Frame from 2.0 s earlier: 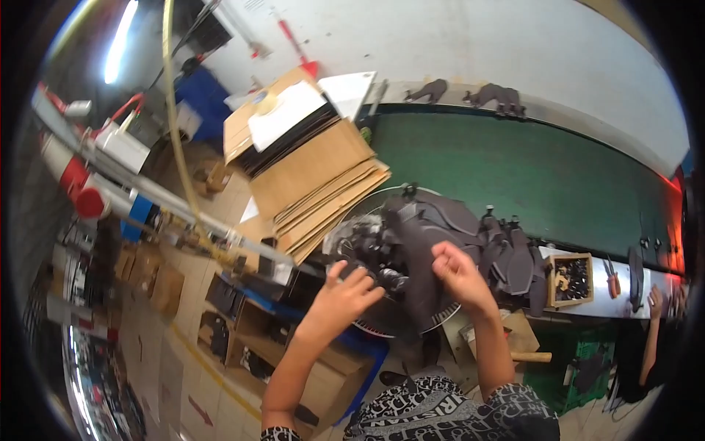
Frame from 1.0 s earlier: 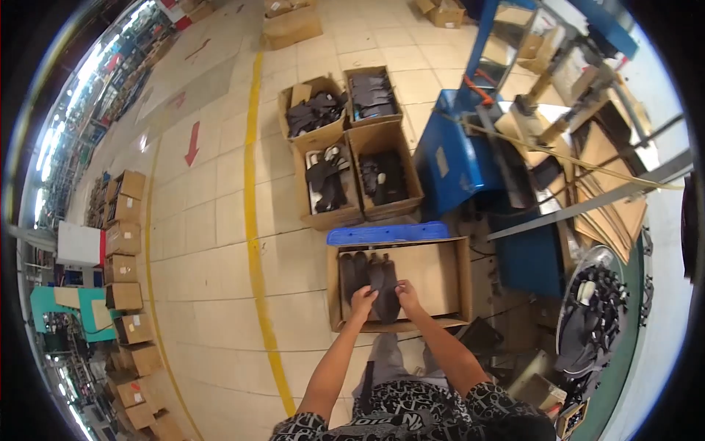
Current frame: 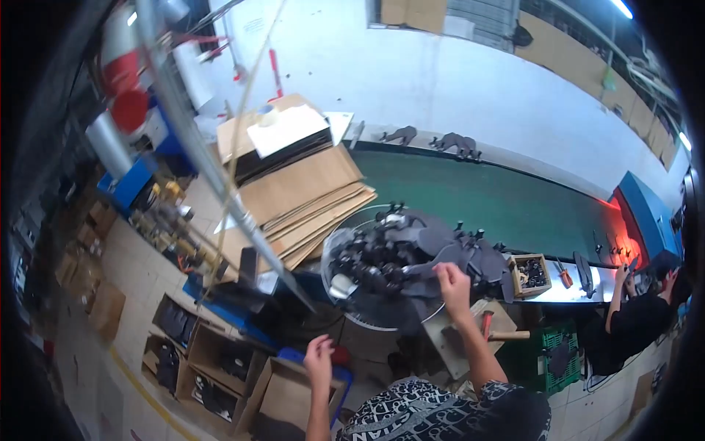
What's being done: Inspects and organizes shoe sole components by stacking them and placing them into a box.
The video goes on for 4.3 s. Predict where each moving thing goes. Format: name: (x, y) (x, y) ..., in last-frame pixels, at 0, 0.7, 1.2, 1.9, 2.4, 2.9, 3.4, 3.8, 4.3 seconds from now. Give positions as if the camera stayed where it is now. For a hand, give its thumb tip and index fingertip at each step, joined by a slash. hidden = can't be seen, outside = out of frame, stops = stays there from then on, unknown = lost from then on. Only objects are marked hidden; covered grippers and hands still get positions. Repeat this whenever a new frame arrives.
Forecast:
dark gray shoe sole: (416, 289) (428, 265) (369, 305) (288, 423) (282, 420) stops
dark gray shoe sole: (424, 270) (431, 231) (392, 265) (285, 416) (279, 414) stops
dark gray shoe sole: hidden hidden hidden hidden hidden hidden (406, 294) (417, 262) (429, 273)
dark gray shoe sole: hidden hidden hidden hidden hidden (433, 253) (422, 259) (439, 253) (458, 262)
left hand: (325, 342)/(326, 337) (411, 271)/(413, 272) (350, 304)/(345, 297) (290, 420)/(284, 419) (295, 429)/(293, 425) (356, 331)/(352, 327) (378, 322)/(365, 322) (428, 270)/(412, 275) (428, 272)/(422, 271)
right hand: (439, 269)/(436, 272) (442, 231)/(440, 233) (406, 268)/(401, 272) (305, 410)/(307, 410) (314, 400)/(312, 391) (445, 251)/(448, 252) (426, 267)/(434, 245) (442, 271)/(444, 246) (457, 287)/(467, 256)

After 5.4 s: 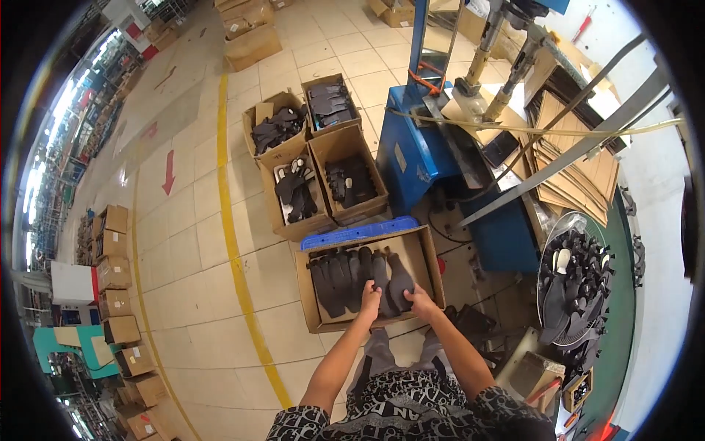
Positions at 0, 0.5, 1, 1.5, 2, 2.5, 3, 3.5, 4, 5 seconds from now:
dark gray shoe sole: hidden hidden hidden hidden (557, 312) (554, 309) (550, 304) (539, 306) (521, 315) (540, 324)
dark gray shoe sole: hidden hidden hidden hidden hidden hidden (583, 375) (583, 375) (583, 375) (610, 356)
left hand: (379, 288)/(376, 281) (373, 278)/(371, 274) (386, 282)/(383, 277) (533, 301)/(520, 284) (549, 336)/(542, 327) (564, 309)/(565, 304) (561, 304)/(563, 291) (550, 300)/(552, 285) (534, 302)/(538, 291) (552, 319)/(554, 305)
right hand: (405, 290)/(405, 281) (394, 292)/(402, 287) (452, 320)/(456, 302) (572, 326)/(583, 320) (565, 334)/(573, 328) (569, 315)/(564, 314) (587, 308)/(584, 307) (585, 322)/(589, 319) (553, 324)/(557, 321) (605, 364)/(604, 361)

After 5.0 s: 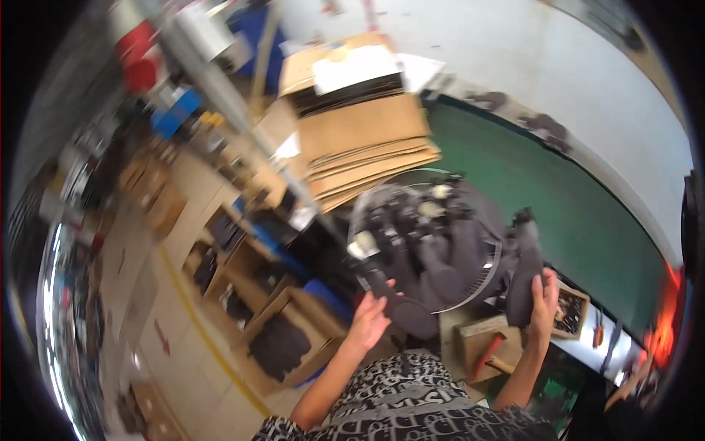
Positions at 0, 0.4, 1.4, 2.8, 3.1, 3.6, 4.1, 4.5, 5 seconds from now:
dark gray shoe sole: (397, 305) (306, 340) hidden hidden hidden hidden hidden hidden hidden
dark gray shoe sole: (524, 270) (316, 333) hidden hidden hidden hidden hidden hidden hidden
dark gray shoe sole: hidden hidden hidden (485, 268) (448, 275) (381, 300) (415, 267) (451, 260) (451, 260)
dark gray shoe sole: hidden hidden hidden (556, 268) (457, 289) (449, 261) (449, 261) (449, 261) hidden
dark gray shoe sole: hidden hidden hidden hidden (535, 305) (535, 305) (535, 305) (531, 295) (562, 315)
left hand: (383, 299)/(388, 283) (302, 335)/(305, 323) (319, 345)/(323, 342) (475, 242)/(474, 239) (429, 275)/(434, 265) (375, 309)/(369, 293) (417, 263)/(384, 244) (436, 281)/(427, 269) (513, 271)/(503, 262)
right hand: (530, 281)/(530, 277) (330, 328)/(333, 325) (451, 325)/(450, 314) (543, 297)/(548, 283) (451, 309)/(452, 297) (405, 317)/(403, 306) (555, 292)/(554, 295) (519, 306)/(531, 311) (560, 323)/(554, 321)

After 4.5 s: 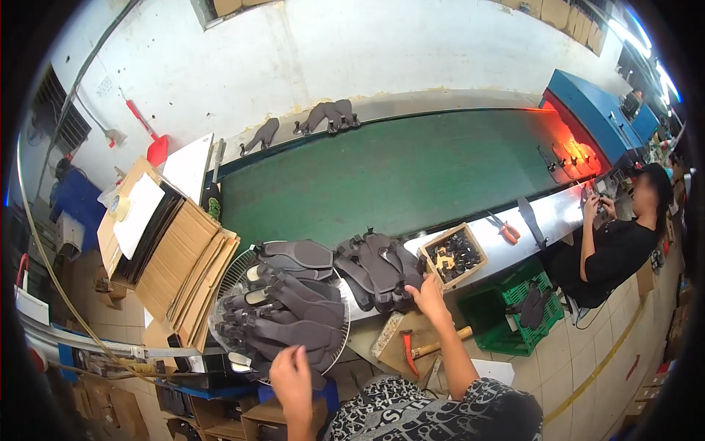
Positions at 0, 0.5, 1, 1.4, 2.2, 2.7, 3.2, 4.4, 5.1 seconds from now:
dark gray shoe sole: (411, 271) (447, 272) (386, 287) (294, 365) outside outside outside hidden hidden
dark gray shoe sole: (358, 281) (363, 282) (367, 272) (294, 373) outside outside outside hidden hidden
dark gray shoe sole: hidden hidden hidden hidden hidden hidden hidden (357, 276) (347, 330)
dark gray shoe sole: hidden hidden hidden hidden hidden hidden hidden (378, 263) (403, 249)
left hand: (304, 349)/(291, 345) (378, 268)/(364, 268) (354, 295)/(351, 281) (303, 390)/(293, 379) outside outside outside (381, 290)/(370, 303) (336, 364)/(336, 351)
right hand: (410, 287)/(426, 279) (454, 276)/(448, 277) (394, 289)/(390, 275) (314, 392)/(305, 381) outside outside outside (389, 270)/(398, 256) (410, 227)/(419, 208)

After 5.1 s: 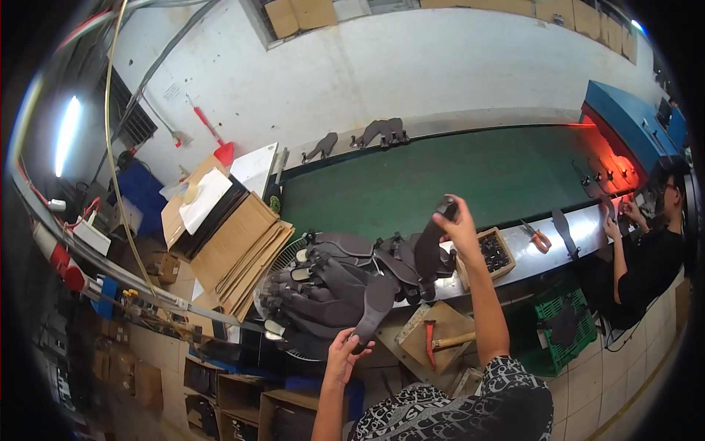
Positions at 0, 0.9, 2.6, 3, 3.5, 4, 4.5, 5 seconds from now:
dark gray shoe sole: (374, 309) (359, 339) (346, 333) (339, 334) (350, 310) (341, 333) hidden hidden
dark gray shoe sole: (432, 240) (374, 321) (357, 318) (346, 315) (373, 296) (351, 320) hidden hidden
dark gray shoe sole: hidden hidden (373, 325) (368, 324) (392, 284) (375, 319) (336, 314) (344, 321)
dark gray shoe sole: hidden hidden (423, 259) (428, 244) (432, 262) stops
left hand: (359, 336)/(362, 328) (371, 371)/(362, 348) (377, 334)/(368, 323) (370, 337)/(362, 326) (383, 313)/(379, 305) (341, 333)/(366, 317) (357, 325)/(343, 313) (331, 326)/(354, 316)
right hand: (438, 220)/(448, 205) (415, 332)/(414, 330) (430, 246)/(440, 247) (433, 252)/(444, 243) (407, 300)/(408, 299) (391, 328)/(393, 312) (369, 324)/(370, 312) (357, 325)/(353, 316)

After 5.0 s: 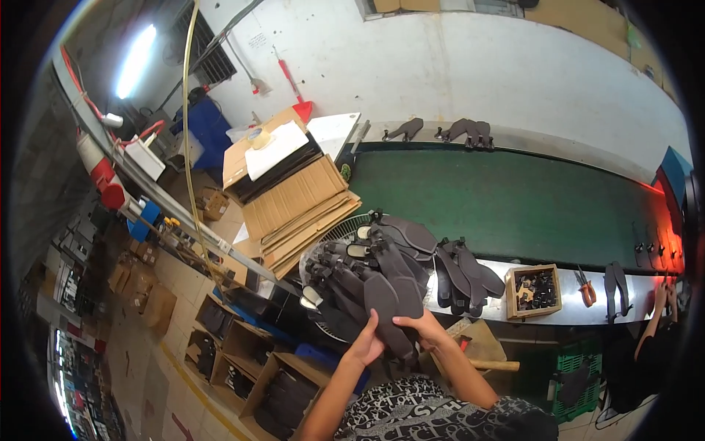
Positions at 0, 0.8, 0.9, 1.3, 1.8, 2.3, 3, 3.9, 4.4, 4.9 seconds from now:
dark gray shoe sole: (384, 311) (403, 337) (403, 349) (353, 240) (363, 298) (268, 412) (283, 416) (287, 414) (283, 399) (283, 399)
dark gray shoe sole: (409, 305) (427, 321) (427, 316) (440, 262) (399, 294) (289, 390) (303, 400) (296, 405) (294, 387) (294, 387)
left hand: (371, 312)/(395, 308) (417, 338)/(429, 330) (409, 355)/(420, 343) (369, 258)/(342, 235) (364, 317)/(369, 310) (288, 419)/(292, 411) (296, 417)/(302, 419) (290, 423)/(289, 423) (314, 372)/(315, 367) (339, 315)/(330, 321)
right hand: (398, 319)/(395, 308) (440, 330)/(421, 329) (439, 323)/(420, 322) (456, 278)/(438, 273) (383, 318)/(382, 307) (280, 402)/(283, 389) (308, 409)/(311, 409) (301, 411)/(302, 405) (396, 337)/(397, 339) (425, 326)/(419, 315)

